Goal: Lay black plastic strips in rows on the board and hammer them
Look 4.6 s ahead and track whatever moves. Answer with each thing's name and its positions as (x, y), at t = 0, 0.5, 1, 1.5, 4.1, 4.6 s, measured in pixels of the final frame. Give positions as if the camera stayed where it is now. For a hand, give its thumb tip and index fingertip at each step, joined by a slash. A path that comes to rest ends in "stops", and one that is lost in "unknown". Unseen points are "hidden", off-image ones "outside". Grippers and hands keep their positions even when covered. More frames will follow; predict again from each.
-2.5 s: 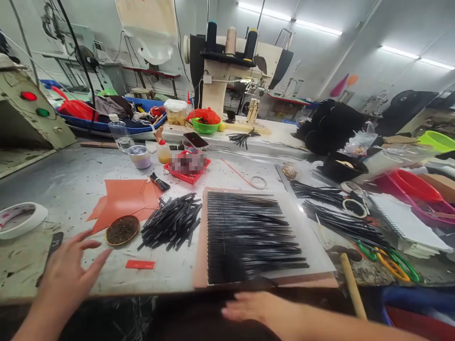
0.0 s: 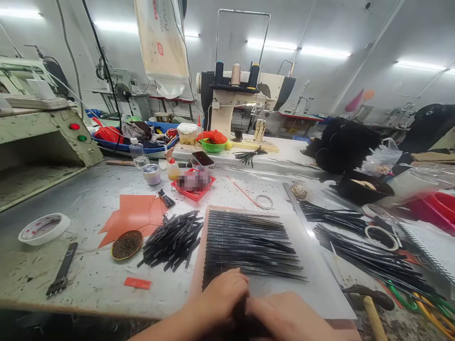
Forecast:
batch of black plastic strips: (247, 246) (247, 246) (248, 309) (256, 323) hidden hidden
right hand: outside/(251, 323) (273, 273)/(267, 246) (273, 272)/(268, 245) (273, 275)/(265, 250) (236, 333)/(228, 273) (237, 338)/(233, 271)

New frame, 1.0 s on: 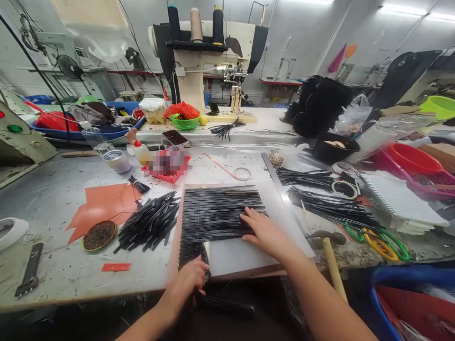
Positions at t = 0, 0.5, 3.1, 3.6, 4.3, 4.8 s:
batch of black plastic strips: (206, 275) (204, 287) hidden hidden (194, 277) (191, 265)
left hand: (206, 289)/(201, 295) (219, 316)/(211, 312) unknown
right hand: (244, 237)/(240, 215) (243, 240)/(237, 220) (211, 293)/(201, 246) (211, 297)/(204, 244) (247, 241)/(235, 223) (207, 215)/(198, 213)

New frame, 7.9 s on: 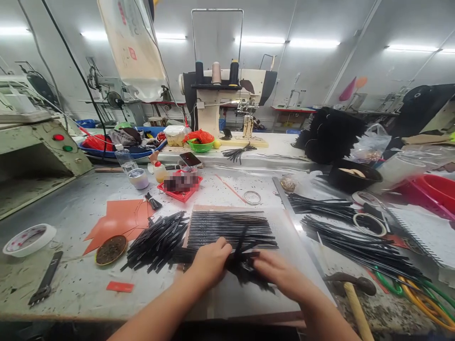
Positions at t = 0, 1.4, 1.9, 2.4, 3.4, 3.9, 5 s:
batch of black plastic strips: (231, 260) (137, 280) (142, 299) (147, 322) (231, 239) (229, 244) hidden
left hand: (218, 260)/(226, 257) (147, 254)/(154, 268) unknown
right hand: (251, 254)/(240, 259) (242, 256)/(226, 245) (240, 257)/(227, 245) (264, 242)/(251, 224) (246, 239)/(242, 242) (236, 225)/(231, 212) unknown

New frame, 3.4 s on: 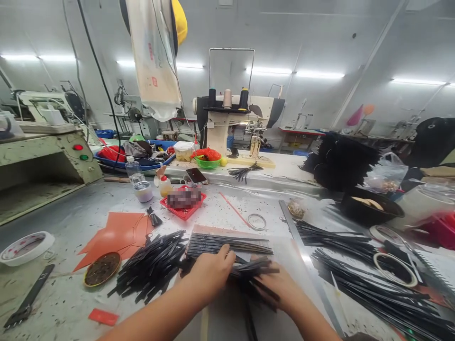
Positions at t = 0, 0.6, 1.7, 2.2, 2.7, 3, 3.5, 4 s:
batch of black plastic strips: (233, 270) (231, 276) hidden hidden (168, 331) (230, 258) (227, 279) (226, 301)
left hand: (220, 277)/(229, 259) (217, 272)/(222, 270) unknown
right hand: (250, 273)/(246, 276) (240, 253)/(235, 237) unknown

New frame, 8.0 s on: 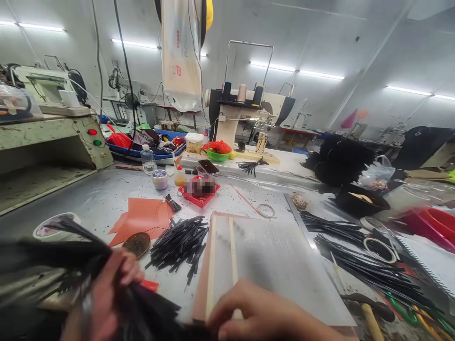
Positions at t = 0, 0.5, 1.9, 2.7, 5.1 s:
batch of black plastic strips: (117, 289) (217, 266) (379, 273) (245, 203) (249, 205)
bundle of long black plastic strips: (366, 271) (366, 271) (366, 271) (366, 271) (359, 251)
left hand: (135, 250)/(123, 268) (234, 245)/(221, 240) (418, 268)/(414, 260) (229, 203)/(225, 201) unknown
right hand: (217, 327)/(203, 314) (239, 320)/(227, 309) (352, 265)/(352, 242) (263, 196)/(261, 199) (349, 247)/(348, 241)

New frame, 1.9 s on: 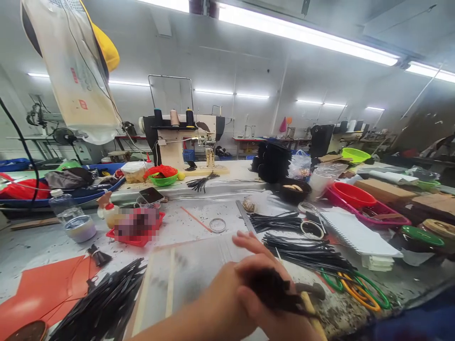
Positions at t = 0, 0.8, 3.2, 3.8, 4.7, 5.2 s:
batch of black plastic strips: (269, 286) (191, 233) (196, 233) stops
bundle of long black plastic strips: (306, 253) (306, 253) (301, 245) (310, 221) (238, 310) (233, 331)
left hand: (297, 266)/(294, 258) (173, 239)/(170, 237) unknown
right hand: (235, 293)/(235, 264) (209, 219)/(207, 223) (292, 244)/(291, 239) (298, 224)/(300, 223) (220, 331)/(231, 328) outside

